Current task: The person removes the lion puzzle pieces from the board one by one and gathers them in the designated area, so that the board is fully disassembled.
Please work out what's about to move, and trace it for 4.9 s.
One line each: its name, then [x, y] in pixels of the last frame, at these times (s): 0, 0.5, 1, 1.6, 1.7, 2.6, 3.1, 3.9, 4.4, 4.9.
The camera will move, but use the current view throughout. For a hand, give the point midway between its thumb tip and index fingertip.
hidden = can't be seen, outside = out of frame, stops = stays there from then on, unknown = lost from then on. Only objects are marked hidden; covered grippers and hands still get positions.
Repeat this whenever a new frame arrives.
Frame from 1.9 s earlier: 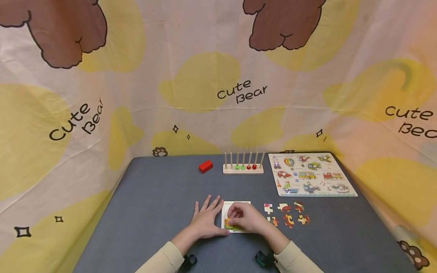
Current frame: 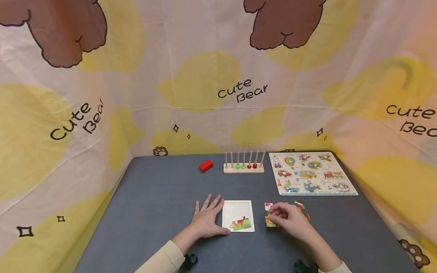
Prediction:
orange and green puzzle piece: [270, 221] [275, 231] [276, 234] stops
right hand: [266, 216] [271, 227] [272, 230] [273, 218] [271, 216] [248, 210] [233, 218] [233, 226] stops

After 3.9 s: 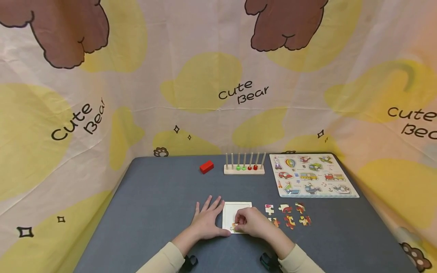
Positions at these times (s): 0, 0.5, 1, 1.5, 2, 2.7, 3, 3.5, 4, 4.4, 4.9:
green and yellow puzzle piece: [236, 226] [235, 228] [235, 229] [239, 224] [245, 223] [251, 221] [254, 221] [266, 220] [277, 223] [288, 228] [294, 234]
right hand: [233, 228] [233, 230] [231, 229] [233, 221] [239, 219] [247, 217] [252, 217] [264, 216] [276, 219] [285, 224] [291, 232]

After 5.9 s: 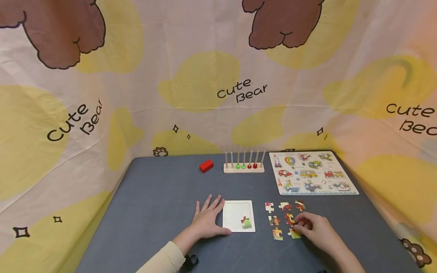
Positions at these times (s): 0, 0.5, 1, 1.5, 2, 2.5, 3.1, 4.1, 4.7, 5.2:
green and red puzzle piece: [246, 223] [246, 223] [246, 223] [246, 223] [246, 224] [247, 223] [246, 223] [260, 216] [274, 215] [286, 217]
right hand: [291, 226] [280, 213] [264, 211] [250, 213] [243, 222] [244, 224] [241, 222] [257, 213] [271, 213] [281, 215]

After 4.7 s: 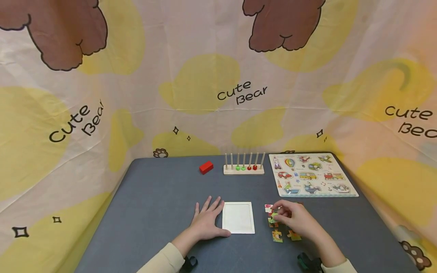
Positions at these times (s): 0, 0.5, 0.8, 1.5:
green and red puzzle piece: [273, 217] [285, 219] [290, 220] [307, 225]
right hand: [270, 215] [280, 216] [286, 217] [303, 222]

